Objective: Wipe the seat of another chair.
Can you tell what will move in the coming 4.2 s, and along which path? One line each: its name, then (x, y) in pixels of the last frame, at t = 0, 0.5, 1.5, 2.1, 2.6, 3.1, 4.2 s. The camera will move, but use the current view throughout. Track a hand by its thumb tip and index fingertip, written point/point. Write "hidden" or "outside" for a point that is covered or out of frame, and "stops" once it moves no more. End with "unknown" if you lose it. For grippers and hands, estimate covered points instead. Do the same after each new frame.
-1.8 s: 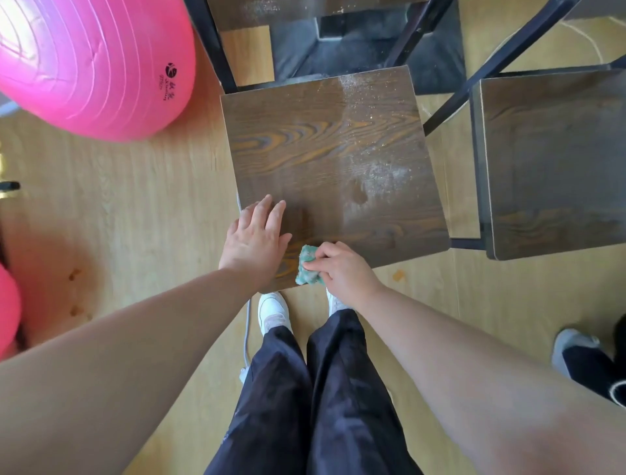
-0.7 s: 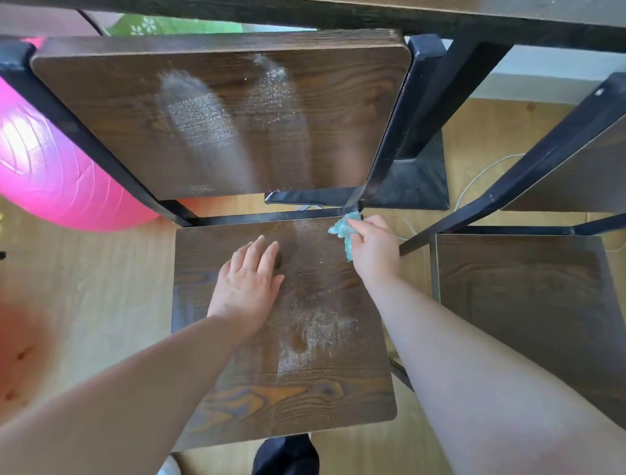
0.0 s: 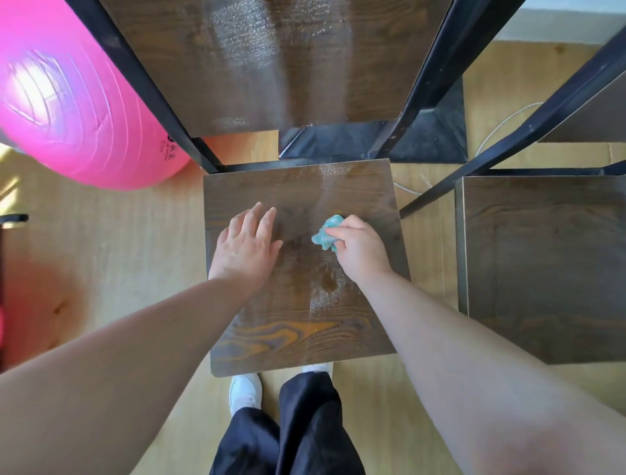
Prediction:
light teal cleaning cloth: (329, 234) (303, 299) (334, 168) (311, 210) (284, 290) (345, 179) (244, 265)
left hand: (276, 238)/(267, 208) (241, 288)/(233, 254) (265, 211)/(252, 182) (269, 239)/(258, 209) (258, 294)/(246, 263) (233, 240)/(221, 209) (212, 261)/(199, 230)
right hand: (337, 242)/(326, 230) (313, 307)/(303, 292) (345, 160)/(342, 149) (313, 215)/(311, 204) (292, 303)/(282, 290) (352, 168)/(357, 159) (254, 272)/(241, 266)

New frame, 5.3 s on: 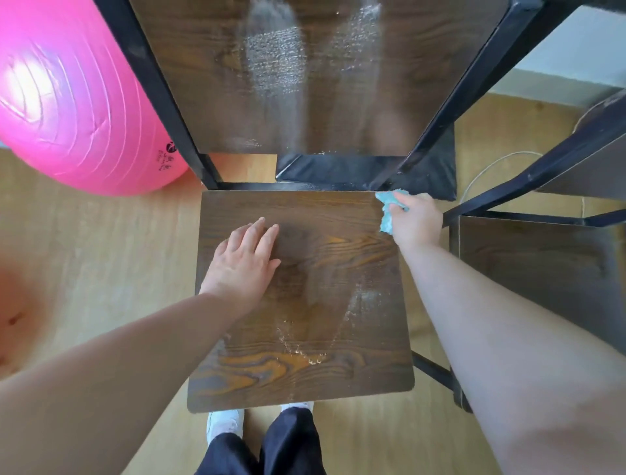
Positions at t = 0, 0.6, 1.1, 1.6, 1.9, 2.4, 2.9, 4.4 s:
light teal cleaning cloth: (390, 208) (372, 217) (332, 303) (344, 310) (390, 231) (381, 257) (355, 347) (289, 339)
left hand: (275, 256)/(270, 222) (309, 242)/(306, 210) (293, 282)/(291, 248) (283, 316)/(281, 280) (313, 287)/(309, 253) (322, 278)/(318, 245) (305, 322)/(303, 286) (182, 355)/(180, 317)
right hand: (397, 202)/(400, 191) (378, 223)/(373, 212) (338, 316)/(332, 298) (353, 316)/(343, 303) (399, 234)/(393, 224) (390, 269)/(380, 258) (367, 363)/(355, 349) (298, 342)/(293, 323)

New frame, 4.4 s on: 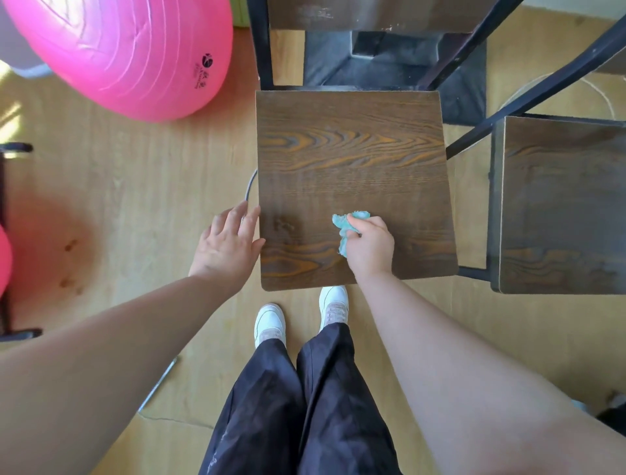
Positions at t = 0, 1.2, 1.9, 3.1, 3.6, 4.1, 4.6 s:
light teal cleaning cloth: (348, 229) (303, 183) (269, 283) (404, 150) (359, 258) (442, 150) (419, 181)
left hand: (259, 236)/(252, 205) (252, 234)/(243, 202) (242, 263)/(231, 228) (358, 166)/(351, 137) (348, 197)/(344, 164) (357, 192)/(351, 160) (375, 196)/(370, 164)
right hand: (357, 231)/(351, 216) (311, 181)/(304, 169) (282, 291)/(264, 283) (412, 158)/(405, 142) (376, 280)/(360, 255) (454, 149)/(447, 142) (428, 188)/(419, 181)

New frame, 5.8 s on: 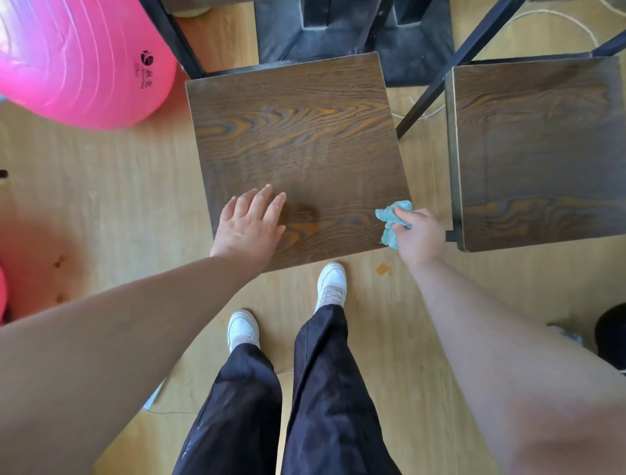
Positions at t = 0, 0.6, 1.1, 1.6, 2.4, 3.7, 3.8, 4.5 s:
light teal cleaning cloth: (393, 221) (292, 259) (402, 224) (305, 238) (301, 223) (278, 121) (273, 146) (240, 273)
left hand: (279, 224)/(277, 190) (223, 240)/(222, 205) (235, 226)/(234, 193) (228, 232)/(223, 198) (216, 236)/(209, 204) (246, 179)/(231, 147) (238, 193)/(224, 161) (204, 257)/(192, 223)
right hand: (400, 223)/(398, 208) (301, 264)/(294, 248) (411, 227)/(412, 211) (312, 249)/(306, 229) (307, 229)/(304, 209) (288, 126)/(278, 117) (282, 150)/(275, 144) (247, 279)/(241, 271)

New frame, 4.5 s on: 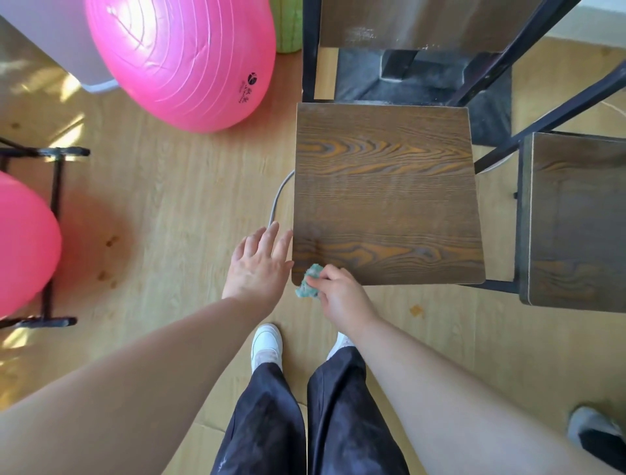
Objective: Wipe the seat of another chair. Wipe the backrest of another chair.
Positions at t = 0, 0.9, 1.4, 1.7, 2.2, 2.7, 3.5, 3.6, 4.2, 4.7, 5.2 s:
light teal cleaning cloth: (309, 281) (299, 287) (395, 194) (416, 172) (409, 176) (408, 145) (387, 202) (388, 198) (370, 202) (363, 192) outside
left hand: (289, 258)/(284, 224) (278, 241)/(273, 207) (366, 192)/(358, 164) (409, 165)/(395, 155) (402, 162)/(394, 165) (377, 149)/(370, 150) (345, 197)/(318, 171) (343, 195)/(315, 169) (325, 193)/(298, 166) (311, 170)/(283, 145) (271, 63)/(232, 25)
right hand: (317, 288)/(310, 279) (304, 296)/(297, 290) (402, 198)/(402, 185) (425, 171)/(421, 159) (421, 172)/(413, 161) (445, 151)/(432, 144) (427, 192)/(429, 194) (426, 186)/(429, 181) (370, 207)/(374, 184) (373, 190)/(365, 184) outside

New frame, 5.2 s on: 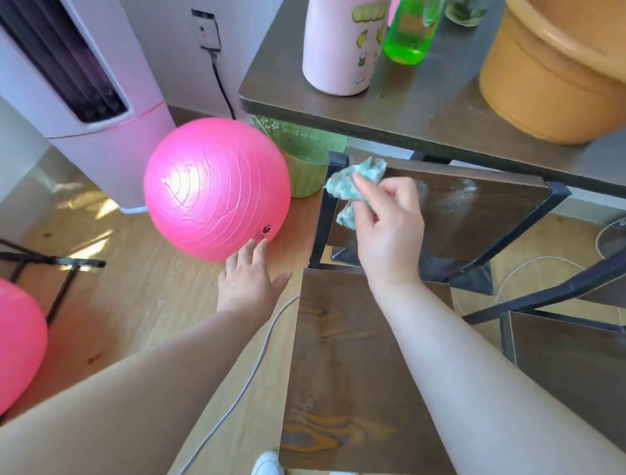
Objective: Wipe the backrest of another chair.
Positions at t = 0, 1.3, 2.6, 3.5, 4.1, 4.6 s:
light teal cleaning cloth: (352, 188) (312, 262) (345, 251) (414, 175) (381, 255) (437, 236)
left hand: (287, 266)/(260, 234) (271, 295)/(244, 268) (320, 291)/(307, 249) (366, 260)/(351, 207) (353, 292)/(342, 248) (381, 289)/(373, 239)
right hand: (366, 201)/(362, 177) (314, 269)/(314, 263) (355, 268)/(353, 254) (430, 195)/(425, 173) (389, 268)/(382, 256) (445, 249)/(445, 231)

